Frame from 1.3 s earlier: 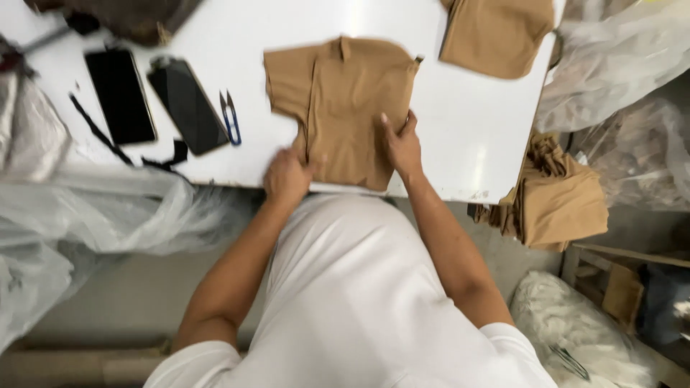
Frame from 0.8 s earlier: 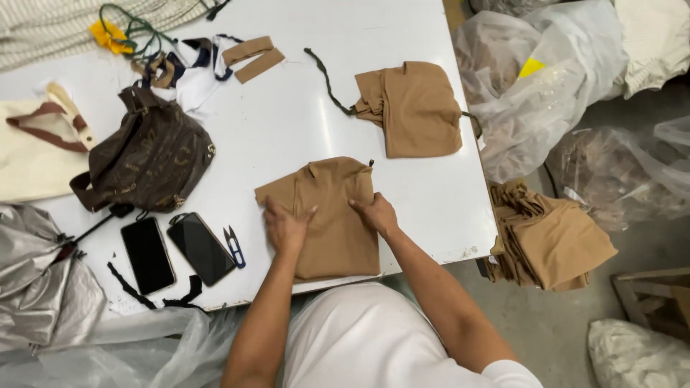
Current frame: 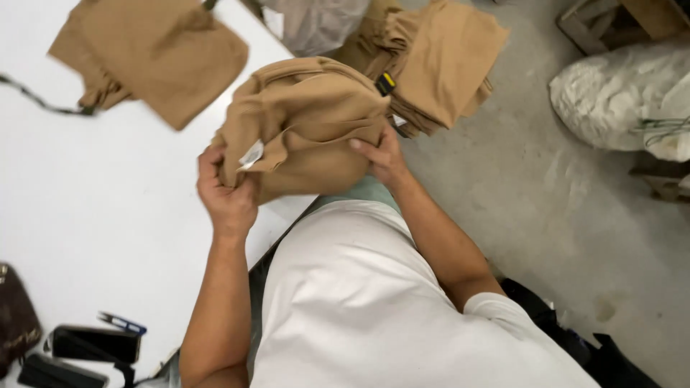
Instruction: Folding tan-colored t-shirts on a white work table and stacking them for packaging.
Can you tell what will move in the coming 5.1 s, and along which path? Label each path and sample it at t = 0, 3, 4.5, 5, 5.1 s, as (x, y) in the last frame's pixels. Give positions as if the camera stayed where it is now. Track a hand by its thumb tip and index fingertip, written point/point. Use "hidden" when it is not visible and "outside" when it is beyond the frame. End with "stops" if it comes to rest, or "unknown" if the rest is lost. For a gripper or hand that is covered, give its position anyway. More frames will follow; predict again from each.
tan t-shirt: (305, 127) (449, 50) stops
tan t-shirt: (156, 56) (128, 166) (202, 192) (199, 194) (197, 206)
left hand: (253, 161)/(230, 151) (48, 121)/(40, 105) (179, 289)/(174, 267) (120, 264)/(96, 268) (156, 259)/(108, 281)

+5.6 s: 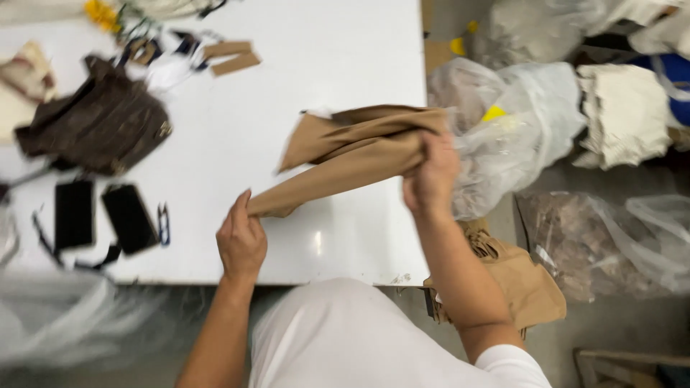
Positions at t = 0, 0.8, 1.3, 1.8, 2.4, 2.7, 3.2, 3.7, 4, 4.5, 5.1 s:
tan t-shirt: (350, 151) (308, 199) (315, 202) (313, 204) (317, 210) (314, 215) (316, 207) (317, 211) (319, 206) (320, 208) (312, 205)
left hand: (247, 214)/(250, 189) (260, 250)/(256, 244) (249, 231)/(236, 219) (256, 223)/(228, 204) (255, 224)/(227, 202) (213, 206)/(193, 201) (277, 196)/(268, 193) (279, 216)/(274, 217) (273, 213)/(269, 214) (259, 200)/(258, 202) (254, 169)/(239, 149)
right hand: (430, 128)/(431, 124) (420, 223)/(420, 221) (404, 212)/(404, 215) (396, 198)/(394, 199) (422, 204)/(422, 208) (421, 207)/(429, 204) (344, 219)/(345, 213) (345, 224)/(345, 219) (346, 225)/(347, 218) (348, 226)/(352, 208) (348, 224)/(351, 207)

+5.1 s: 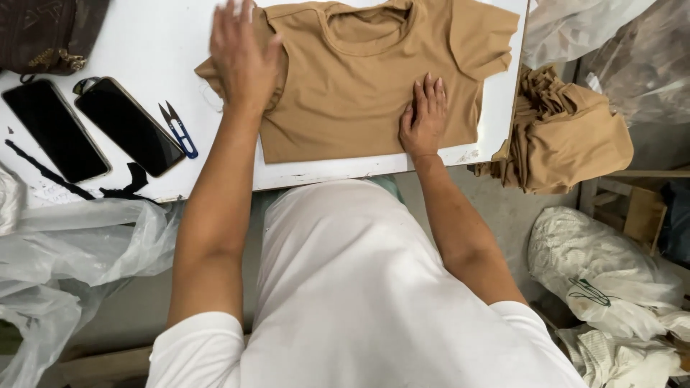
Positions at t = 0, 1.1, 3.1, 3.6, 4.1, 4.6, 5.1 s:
tan t-shirt: (361, 81) (368, 90) (378, 86) stops
folded tan fabric strip: hidden hidden hidden (334, 96) (365, 92) (364, 86) (353, 94)
left hand: (274, 36)/(245, 4) (288, 98)/(307, 62) unknown
right hand: (412, 104)/(417, 80) (412, 94)/(452, 69) (379, 63)/(412, 30) (393, 72)/(422, 42) (442, 108)/(469, 86) (461, 109)/(497, 95) (482, 100)/(477, 104)

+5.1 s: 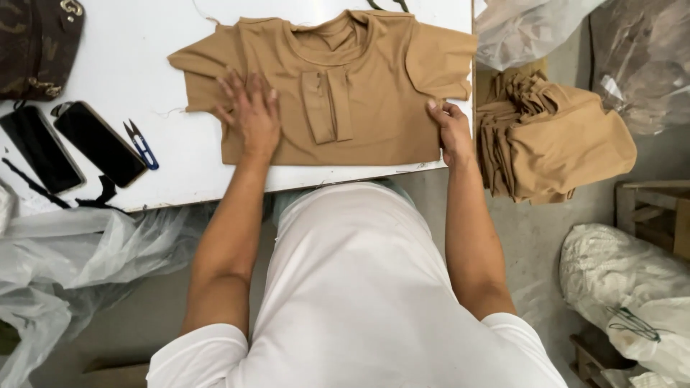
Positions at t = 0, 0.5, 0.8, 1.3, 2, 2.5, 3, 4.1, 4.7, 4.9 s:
tan t-shirt: (332, 95) (317, 99) (314, 102) (265, 104) (270, 96) (259, 104) (282, 93) (399, 137) (421, 147) (419, 107)
dark green fabric cord: (388, 5) (388, 5) (388, 5) (388, 5) (388, 5) (388, 5) (388, 5) (271, 21) (308, 67) (292, 73)
left hand: (274, 92)/(258, 73) (236, 116)/(211, 96) (236, 118)/(207, 96) (236, 121)/(212, 100) (245, 90)/(225, 97) (210, 104)/(194, 106) (272, 97)/(233, 78) (205, 93)/(191, 72) (251, 85)/(231, 55) (224, 92)/(198, 61)
right hand: (431, 101)/(432, 106) (409, 88)/(415, 84) (408, 89)/(414, 73) (260, 128)/(252, 80) (313, 78)/(334, 58) (285, 105)/(319, 60) (317, 97)/(341, 54) (408, 164)/(424, 154) (427, 158)/(453, 134) (410, 124)/(436, 83)

